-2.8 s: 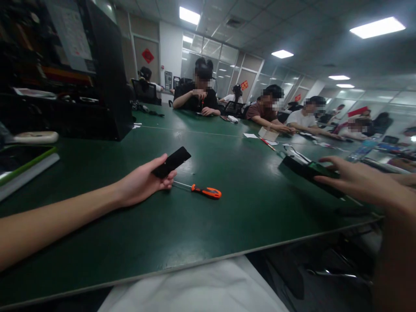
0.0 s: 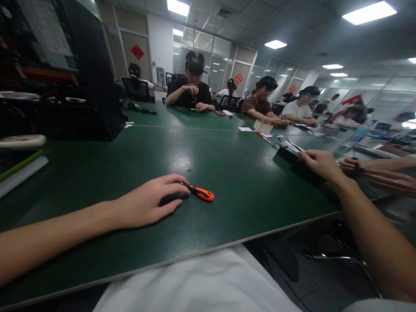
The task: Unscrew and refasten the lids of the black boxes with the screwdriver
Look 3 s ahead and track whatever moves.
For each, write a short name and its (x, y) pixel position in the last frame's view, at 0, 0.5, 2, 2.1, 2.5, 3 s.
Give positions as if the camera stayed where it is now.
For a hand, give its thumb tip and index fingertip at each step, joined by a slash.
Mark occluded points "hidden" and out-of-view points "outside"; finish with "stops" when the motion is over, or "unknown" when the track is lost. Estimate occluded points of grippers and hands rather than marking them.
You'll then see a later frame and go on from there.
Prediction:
flat black box lid: (304, 158) (302, 158) (311, 161) (312, 161) hidden hidden
black box with circuit board: (288, 156) (288, 156) (288, 156) (288, 156) (289, 155) (249, 151)
flat black box lid: (289, 152) (289, 152) (289, 152) (289, 152) (289, 151) (249, 147)
right hand: (299, 154)/(300, 160) (297, 155)/(297, 159) (302, 166)/(305, 162) (304, 165)/(307, 162) (286, 154)/(290, 155) (240, 152)/(249, 146)

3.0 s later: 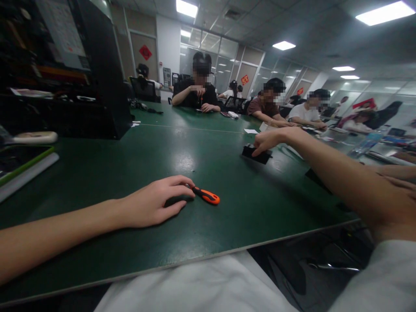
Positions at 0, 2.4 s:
black box with circuit board: (256, 155) (191, 178)
flat black box lid: (256, 151) (192, 172)
right hand: (247, 155)/(255, 149) (204, 199)/(196, 188)

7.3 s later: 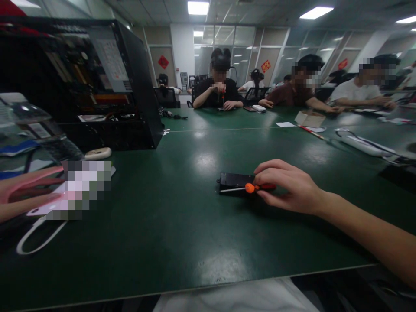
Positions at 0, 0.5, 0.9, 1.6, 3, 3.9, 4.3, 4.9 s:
orange and black screwdriver: (255, 188) (256, 176) (271, 150) (283, 144) (261, 154) (264, 155) (264, 157) (272, 167)
right hand: (259, 192)/(256, 186) (263, 181)/(261, 172) (276, 149)/(274, 132) (317, 134)/(276, 129) (281, 148)/(246, 140) (282, 148)/(252, 144) (282, 151)/(251, 147) (280, 173)/(257, 177)

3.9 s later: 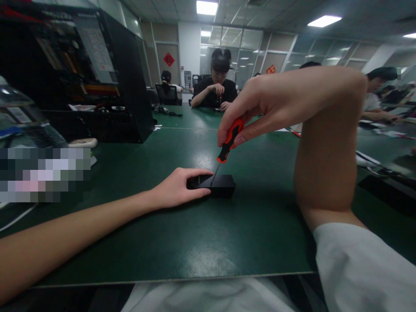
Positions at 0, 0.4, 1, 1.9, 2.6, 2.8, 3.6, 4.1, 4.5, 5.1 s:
orange and black screwdriver: (225, 151) (224, 153) (217, 161) (209, 163) (212, 148) (214, 148) (217, 157) (208, 160) (212, 158) (224, 150)
black box with circuit board: (214, 188) (214, 188) (214, 188) (214, 189) (215, 190) (215, 190) (214, 189) (207, 194) stops
flat black box lid: (214, 181) (214, 181) (214, 181) (215, 181) (217, 182) (217, 182) (214, 181) (208, 188) stops
left hand: (211, 191)/(214, 175) (210, 191)/(213, 175) (209, 190)/(218, 177) (208, 190)/(216, 186) (215, 179)/(219, 184) (215, 179)/(220, 184) (219, 190)/(218, 176) (209, 200)/(214, 181) (213, 198)/(214, 184) (213, 197)/(214, 183)
right hand: (239, 144)/(218, 140) (236, 147)/(215, 142) (218, 165)/(207, 170) (210, 175)/(198, 176) (213, 149)/(197, 140) (208, 142)/(203, 137) (207, 154)/(208, 144) (202, 165)/(192, 159) (210, 157)/(205, 155) (222, 144)/(215, 142)

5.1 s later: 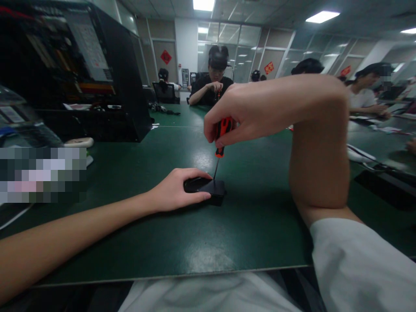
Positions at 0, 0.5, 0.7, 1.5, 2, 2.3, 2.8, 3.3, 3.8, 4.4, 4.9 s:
orange and black screwdriver: (221, 147) (220, 149) (216, 146) (220, 147) (244, 150) (242, 150) (242, 151) (243, 151) (251, 154) (248, 183) (249, 176)
right hand: (219, 141)/(212, 140) (212, 144)/(207, 140) (215, 146)/(204, 140) (218, 142)/(208, 136) (235, 135)/(239, 142) (242, 155)/(235, 149) (242, 153)/(235, 152) (243, 154)/(235, 151) (251, 163)/(244, 161) (243, 194)/(243, 191) (241, 186)/(240, 180)

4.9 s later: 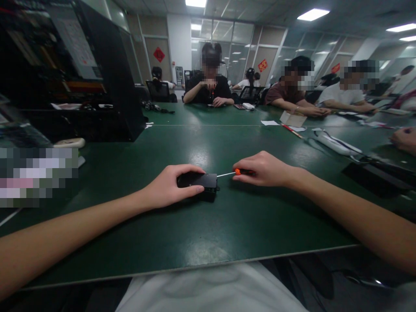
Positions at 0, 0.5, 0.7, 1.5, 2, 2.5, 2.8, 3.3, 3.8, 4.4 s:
orange and black screwdriver: (242, 172) (227, 178) (228, 177) (222, 175) (219, 176) (232, 172) (223, 171) (217, 175) stops
black box with circuit board: (198, 185) (198, 186) (198, 187) (202, 190) (202, 192) (201, 190) (201, 190) (198, 190) (270, 169) (328, 152)
flat black box lid: (198, 179) (198, 180) (198, 180) (202, 183) (202, 183) (200, 164) (186, 151) (187, 152) (194, 159) (201, 165)
left hand: (204, 189)/(205, 175) (204, 190)/(205, 175) (195, 190)/(199, 175) (198, 194)/(201, 178) (199, 193)/(202, 178) (196, 171)/(198, 164) (181, 146)/(194, 157) (183, 151)/(192, 157) (191, 169)/(193, 155) (189, 170)/(198, 159)
right hand: (235, 181)/(234, 176) (224, 183)/(220, 177) (224, 181)/(219, 174) (224, 177)/(214, 171) (222, 180)/(212, 176) (227, 178)/(220, 171) (223, 177)/(217, 170) (201, 207)/(195, 182) unknown

